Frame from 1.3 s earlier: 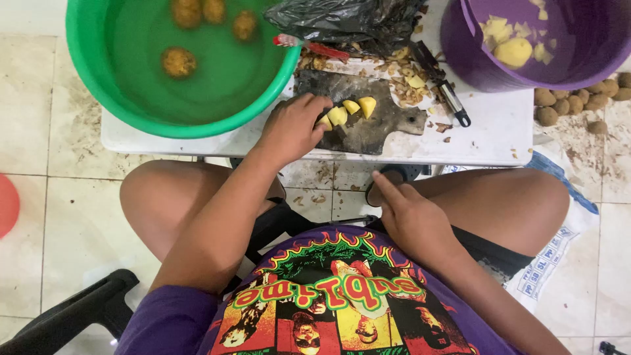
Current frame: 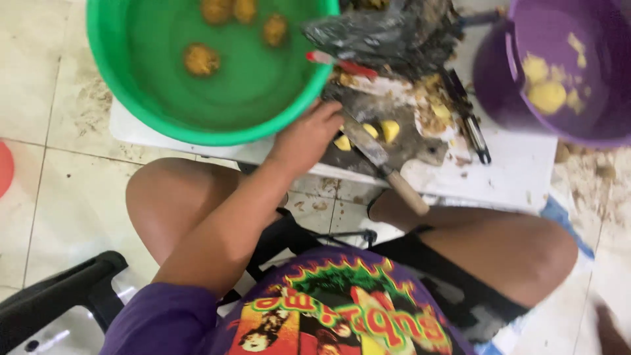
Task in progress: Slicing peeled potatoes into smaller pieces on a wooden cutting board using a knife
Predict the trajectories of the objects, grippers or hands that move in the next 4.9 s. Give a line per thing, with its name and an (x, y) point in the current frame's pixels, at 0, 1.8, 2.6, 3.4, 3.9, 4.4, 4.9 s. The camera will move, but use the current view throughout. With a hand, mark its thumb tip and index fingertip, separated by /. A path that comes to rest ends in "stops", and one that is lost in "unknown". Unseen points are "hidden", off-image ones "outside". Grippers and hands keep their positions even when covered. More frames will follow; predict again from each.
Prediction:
kitchen knife with wooden handle: (380, 161) (380, 161) (380, 161) (387, 160) (432, 186) (439, 196) (393, 185)
peeled potato wedge: hidden (574, 252) (403, 127) (375, 116) stops
left hand: (334, 124)/(340, 123) (334, 128)/(351, 119) (348, 127)/(357, 122) (363, 128)/(366, 126) (368, 143)/(373, 137) (521, 98)/(549, 21) (353, 146)/(356, 136)

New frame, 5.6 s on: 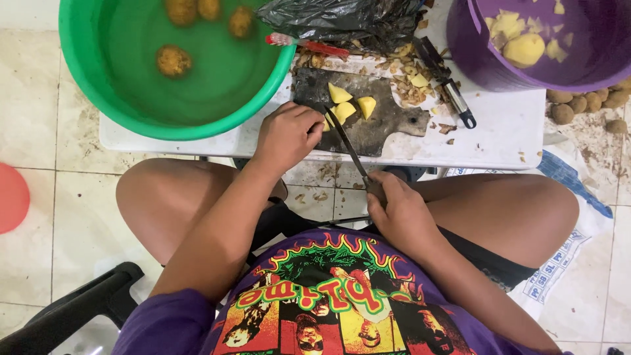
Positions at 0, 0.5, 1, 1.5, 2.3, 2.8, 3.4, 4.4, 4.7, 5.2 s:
kitchen knife with wooden handle: (357, 161) (353, 162) (351, 163) (352, 167) (352, 165) (353, 167) (362, 177) (354, 167) (351, 166) (354, 171)
right hand: (371, 196)/(370, 175) (365, 197)/(365, 177) (366, 198)/(365, 179) (365, 205)/(365, 185) (366, 202)/(366, 184) (364, 206)/(365, 188) (377, 210)/(377, 190) (366, 205)/(366, 184) (364, 203)/(363, 183) (367, 207)/(366, 188)

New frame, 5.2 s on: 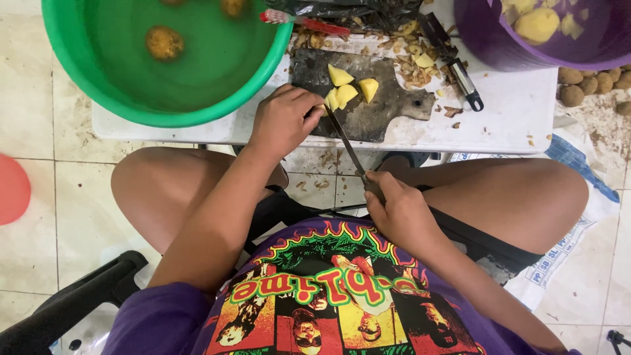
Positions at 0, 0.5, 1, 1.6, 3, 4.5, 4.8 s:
kitchen knife with wooden handle: (354, 158) (363, 167) (355, 152) stops
left hand: (319, 109)/(319, 107) (319, 111)/(324, 101) (315, 112)/(316, 107) (315, 110)/(315, 108) (313, 116)/(313, 112) stops
right hand: (367, 195)/(367, 175) (383, 205)/(381, 183) (370, 190)/(370, 169) stops

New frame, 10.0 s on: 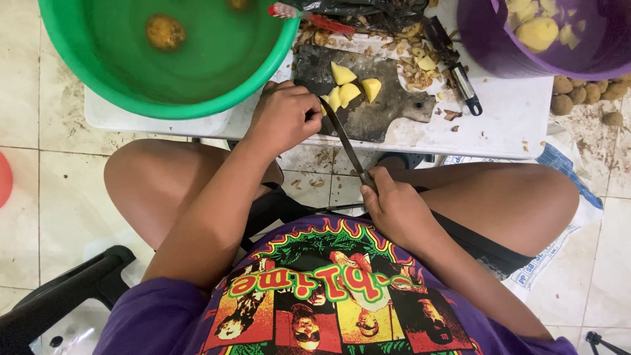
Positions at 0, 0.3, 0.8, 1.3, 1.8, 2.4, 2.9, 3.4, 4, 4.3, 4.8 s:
kitchen knife with wooden handle: (352, 154) (350, 155) (354, 157) (354, 152) (353, 153) (350, 155) (359, 155) (365, 155) (359, 156) (353, 153) (353, 154)

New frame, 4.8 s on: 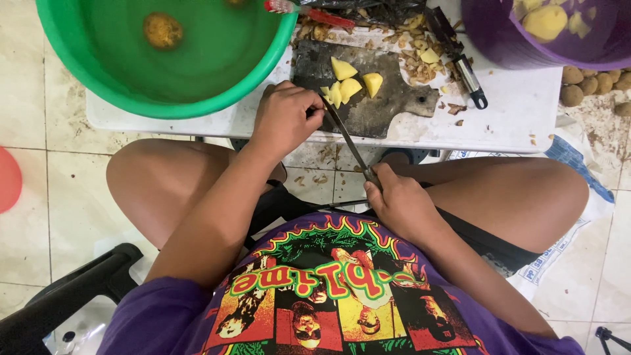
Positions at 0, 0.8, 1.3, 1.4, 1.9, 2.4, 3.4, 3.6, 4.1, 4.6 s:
kitchen knife with wooden handle: (354, 150) (362, 149) (355, 151) (355, 151) (353, 153) (361, 155) (355, 152) (355, 152) (354, 153) (378, 155)
right hand: (369, 184)/(372, 173) (376, 182)/(377, 171) (371, 185)/(373, 173) (371, 185)/(373, 173) (365, 186)/(369, 176) (379, 185)/(377, 178) (371, 189)/(373, 178) (370, 187)/(371, 175) (369, 187)/(371, 176) (395, 195)/(395, 181)

